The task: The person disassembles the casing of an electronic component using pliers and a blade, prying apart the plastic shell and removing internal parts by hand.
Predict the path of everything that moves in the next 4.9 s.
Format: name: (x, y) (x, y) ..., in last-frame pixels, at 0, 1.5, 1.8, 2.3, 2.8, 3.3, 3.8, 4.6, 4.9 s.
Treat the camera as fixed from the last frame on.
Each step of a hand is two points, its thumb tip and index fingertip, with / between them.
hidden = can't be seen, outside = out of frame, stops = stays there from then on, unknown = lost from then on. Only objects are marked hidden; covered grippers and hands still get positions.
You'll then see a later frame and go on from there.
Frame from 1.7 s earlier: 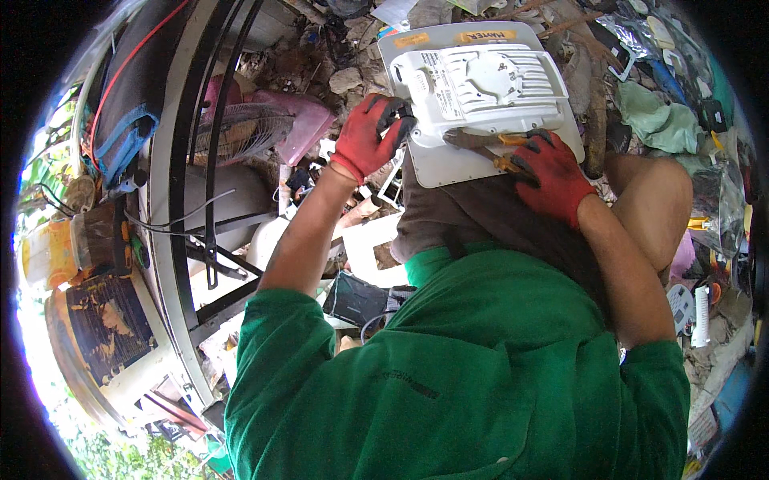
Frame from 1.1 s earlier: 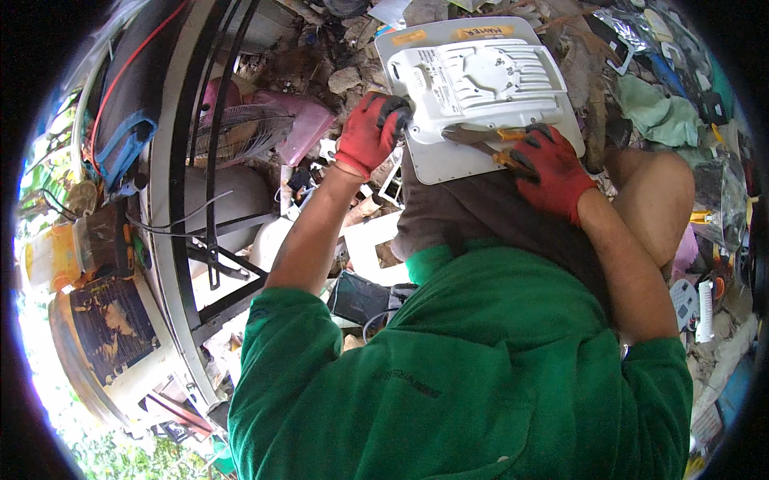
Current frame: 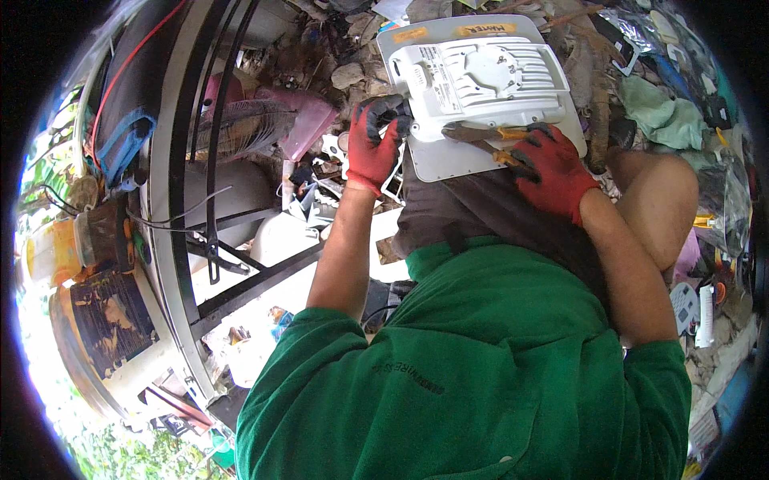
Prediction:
left hand: (400, 119)/(395, 106) (387, 114)/(384, 101) (386, 117)/(383, 104) (387, 112)/(387, 97) (379, 115)/(380, 99) (389, 117)/(388, 101) (395, 121)/(392, 101) (397, 126)/(394, 107) (372, 117)/(376, 108)

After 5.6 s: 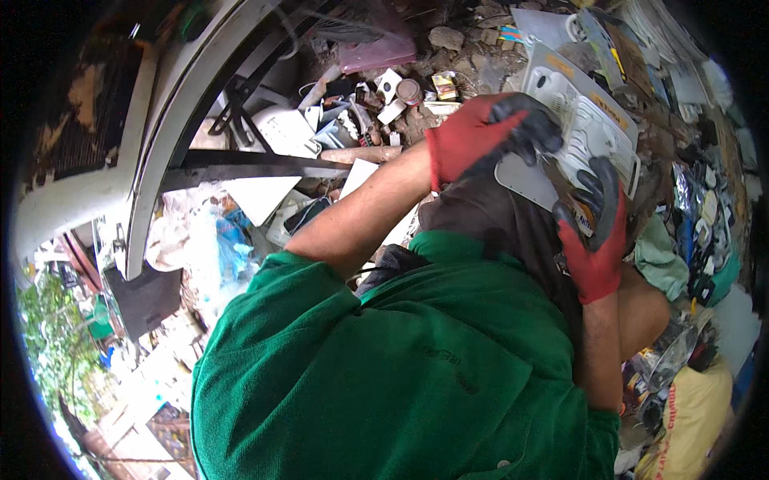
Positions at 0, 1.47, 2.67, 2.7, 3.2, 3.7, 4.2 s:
black threaded connector body: hidden hidden (568, 241) (568, 241) (554, 230) (559, 232) (588, 236)
left hand: (530, 120)/(543, 123) (444, 159)/(442, 151) (534, 235)/(551, 208) (533, 234)/(551, 207) (535, 237)/(560, 211) (532, 226)/(550, 203) (544, 223)/(564, 196)
right hand: (565, 215)/(605, 171) (562, 255)/(559, 222) (570, 271)/(588, 234) (570, 271)/(588, 235) (564, 257)/(578, 228) (569, 262)/(577, 234) (607, 252)/(603, 229)

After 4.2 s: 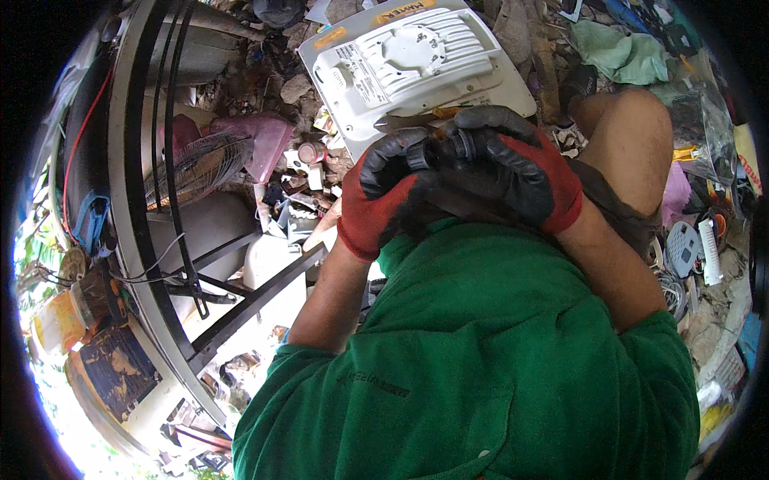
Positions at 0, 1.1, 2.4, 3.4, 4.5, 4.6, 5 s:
black threaded connector body: (463, 145) (459, 157) (450, 163) (449, 167) (449, 161) (449, 161) (455, 167)
black ribbed connector cap: (422, 156) (435, 163) (429, 167) (430, 172) (427, 163) (429, 163) (436, 165)
left hand: (419, 179)/(413, 137) (438, 187)/(428, 150) (427, 193)/(423, 152) (429, 197)/(425, 155) (427, 181)/(426, 151) stops
right hand: (492, 139)/(465, 124) (480, 155)/(463, 136) (473, 190)/(458, 143) stops

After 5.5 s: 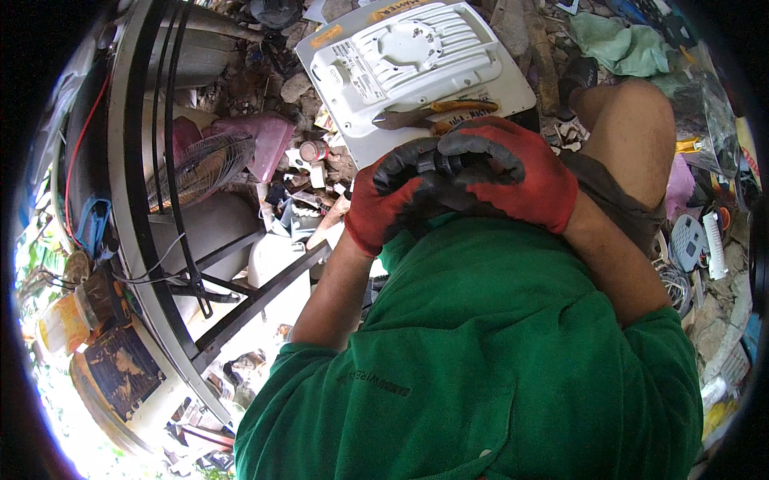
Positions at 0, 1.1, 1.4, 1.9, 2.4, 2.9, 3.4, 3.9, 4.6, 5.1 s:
black ribbed connector cap: (427, 163) (439, 174) (430, 159) (435, 166) (430, 161) (434, 168) (438, 171) (437, 174) hidden hidden
left hand: (421, 181)/(423, 149) (441, 195)/(437, 152) (432, 183)/(428, 149) (436, 187)/(430, 149) (430, 188)/(422, 148) (437, 195)/(427, 153) (440, 200)/(431, 156) (438, 200)/(430, 156) (462, 200)/(450, 154) (462, 194)/(456, 156)
right hand: (474, 189)/(458, 134) (470, 153)/(462, 152) (471, 164)/(457, 132) (474, 152)/(467, 128) (477, 173)/(462, 129) (475, 176)/(464, 140) (482, 171)/(466, 138) (479, 171)/(469, 134) (488, 170)/(477, 134) (507, 174)/(492, 144)

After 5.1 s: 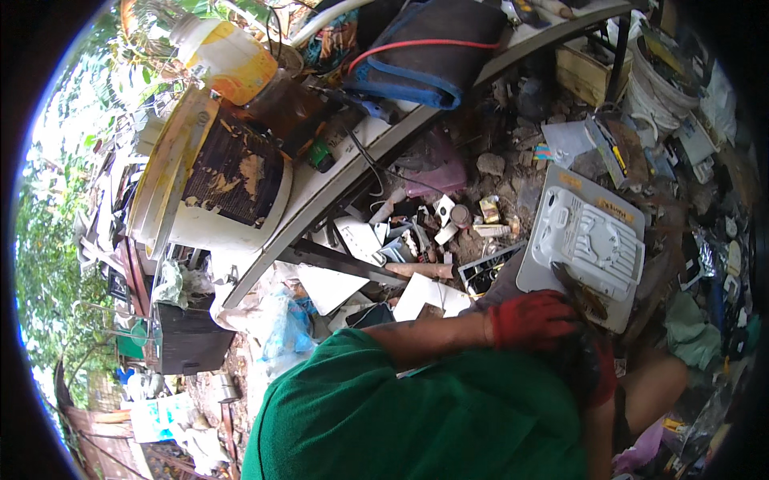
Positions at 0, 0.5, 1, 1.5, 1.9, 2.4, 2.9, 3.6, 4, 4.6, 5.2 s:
yellow-handled pliers: (578, 290) (578, 290) (578, 290) (572, 292) (578, 307) (561, 310) (570, 309) (583, 324) stops
left hand: (553, 346)/(576, 325) (550, 348)/(571, 321) (360, 34)/(338, 3) (531, 277)/(528, 238) (527, 285)/(530, 255) (542, 240)/(540, 195) (562, 189)/(563, 193) (533, 230)/(523, 205) (538, 310)/(544, 245) (546, 304)/(564, 238) (544, 302)/(564, 239)
right hand: (573, 357)/(581, 333) (572, 350)/(579, 329) (578, 336)/(587, 313) (572, 330)/(595, 296) (579, 337)/(589, 311) (566, 347)/(564, 319) (574, 350)/(571, 315) (576, 370)/(590, 337) (568, 370)/(586, 337) (559, 374)/(580, 338) (562, 377)/(579, 338)

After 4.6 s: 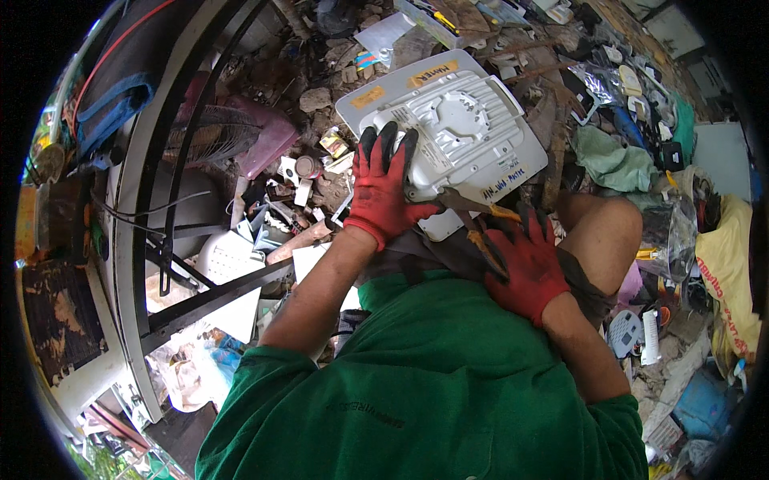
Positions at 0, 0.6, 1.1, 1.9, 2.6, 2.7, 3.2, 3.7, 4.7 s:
white ribbed electronic unit on a grey square panel: (443, 137) (445, 137) (442, 137) (442, 138) (455, 135) stops
yellow-handled pliers: (478, 217) (479, 216) (474, 217) (495, 190) (505, 208) (513, 201) (505, 194) (512, 190) (550, 169)
left hand: (433, 212)/(412, 135) (430, 211)/(413, 135) (430, 210)/(413, 136) (432, 206)/(412, 136) (417, 199)/(444, 183) (418, 196)/(442, 187) (422, 199)/(442, 184) stops
right hand: (490, 277)/(492, 230) (496, 277)/(491, 229) (492, 271)/(496, 206) (534, 211)/(487, 165) (524, 251)/(524, 222) (528, 252)/(531, 220) (522, 242)/(521, 216) (523, 233)/(526, 205) (556, 209)/(561, 183)

